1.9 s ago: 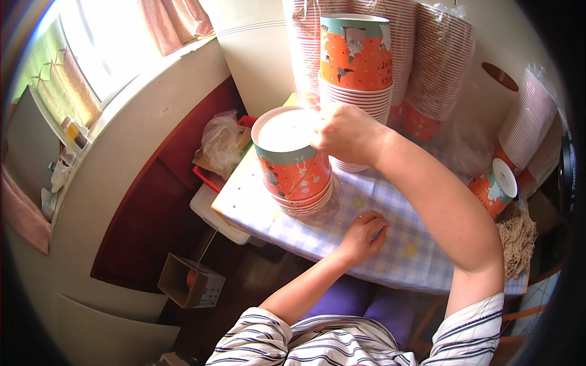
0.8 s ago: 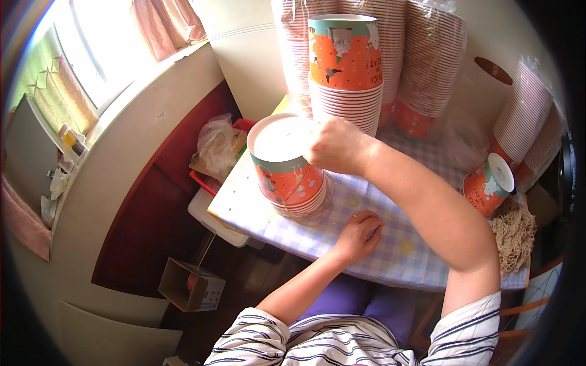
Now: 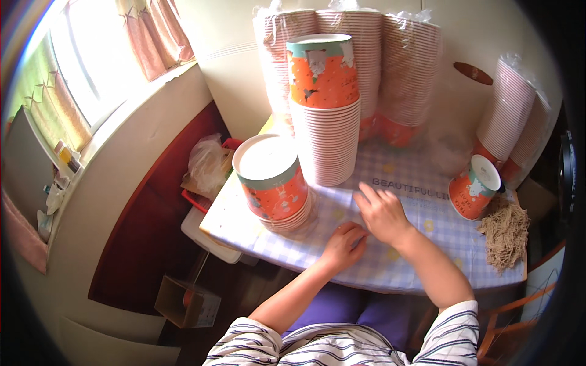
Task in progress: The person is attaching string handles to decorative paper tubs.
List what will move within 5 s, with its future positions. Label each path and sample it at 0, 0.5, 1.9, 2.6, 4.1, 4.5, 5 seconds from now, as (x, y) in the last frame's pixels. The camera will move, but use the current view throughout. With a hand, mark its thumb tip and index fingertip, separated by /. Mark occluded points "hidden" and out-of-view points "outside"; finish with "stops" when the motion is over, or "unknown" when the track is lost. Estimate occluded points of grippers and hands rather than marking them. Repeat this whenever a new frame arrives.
orange Halloween paper tub: (474, 188) (474, 188) (414, 203) (432, 205) stops
left hand: (364, 238)/(365, 234) (378, 233)/(377, 230) (380, 201)/(383, 193) (377, 198)/(382, 195) (380, 200)/(382, 199) stops
right hand: (363, 208)/(358, 196) (438, 156)/(443, 152) (438, 219)/(429, 218) (488, 224)/(487, 223) (479, 225)/(478, 222) (471, 231)/(471, 227) (472, 221)/(472, 218)

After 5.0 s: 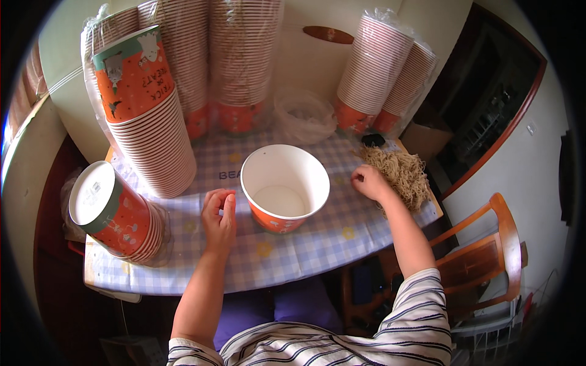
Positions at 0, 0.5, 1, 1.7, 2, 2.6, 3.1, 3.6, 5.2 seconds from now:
piece of beige twine: (358, 179) (375, 142) (416, 114) (273, 185) (283, 171) (285, 170) (281, 171) stops
left hand: (230, 196)/(233, 195) (231, 195)/(233, 194) (232, 196)/(233, 195) (257, 186)/(263, 187) (272, 159)/(278, 175) (278, 170)/(280, 179) (274, 170)/(277, 179) (276, 175)/(276, 177) (269, 181)/(275, 173)
right hand: (354, 183)/(353, 179) (378, 131)/(376, 133) (423, 55)/(419, 56) (289, 184)/(291, 179) (297, 171)/(293, 166) (298, 171)/(293, 164) (294, 172)/(290, 164) (288, 182)/(285, 165) (289, 180)/(291, 168)

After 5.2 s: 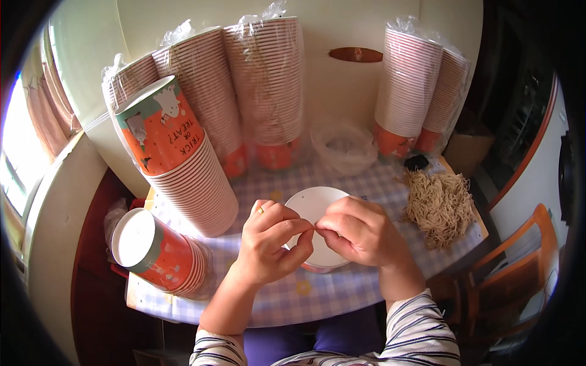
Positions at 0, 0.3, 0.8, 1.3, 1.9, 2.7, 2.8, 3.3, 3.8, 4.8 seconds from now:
orange Halloween paper tub: (320, 229) (320, 229) (320, 229) (328, 233) (330, 238) (329, 239) (328, 239) (327, 240) (326, 239) (295, 201)
piece of beige twine: (314, 227) (314, 227) (316, 212) (309, 196) (309, 206) (306, 206) (306, 206) (304, 206) (304, 243) (289, 239)
left hand: (304, 233)/(308, 228) (304, 233)/(309, 228) (298, 213)/(301, 210) (291, 192)/(298, 191) (295, 202)/(302, 202) (295, 205)/(303, 203) (295, 205)/(302, 203) (298, 207)/(304, 206) (284, 221)/(288, 227) (290, 252)/(294, 255)
right hand: (324, 232)/(324, 224) (323, 232)/(321, 224) (329, 213)/(330, 210) (316, 198)/(316, 199) (315, 207)/(317, 208) (313, 206)/(315, 206) (313, 206)/(315, 206) (308, 206)/(312, 208) (308, 294)/(316, 285) (299, 262)/(300, 261)

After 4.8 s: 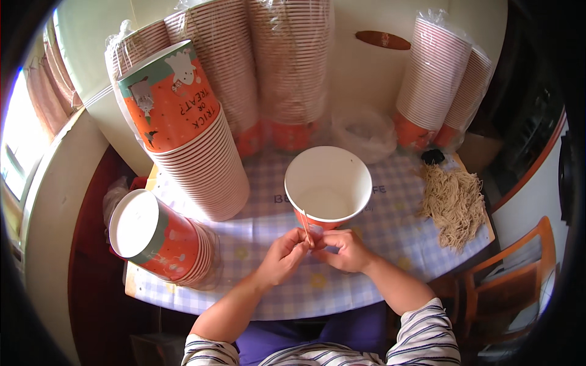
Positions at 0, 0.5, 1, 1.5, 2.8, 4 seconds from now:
orange Halloween paper tub: (328, 188) (328, 188) (328, 188) (328, 188) (307, 185) (303, 183)
left hand: (307, 242)/(311, 245) (314, 248)/(316, 245) (313, 247)/(314, 239) (306, 238)/(311, 223) (307, 232)/(308, 234) (309, 233)/(307, 226)
right hand: (315, 252)/(316, 251) (318, 247)/(321, 238) (324, 238)/(328, 235) (317, 253)/(318, 250) (314, 227)/(311, 223) (322, 227)/(315, 226)

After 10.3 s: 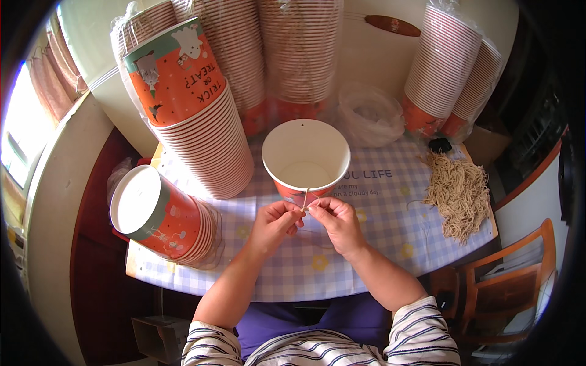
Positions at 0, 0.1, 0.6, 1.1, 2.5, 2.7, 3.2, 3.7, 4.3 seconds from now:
left hand: (297, 208)/(301, 212) (297, 209)/(301, 211) (302, 212)/(303, 208) (297, 207)/(301, 208) (301, 208)/(301, 211) (301, 209)/(300, 212) (301, 213)/(303, 214) (306, 216)/(308, 219) (307, 223)/(305, 229)

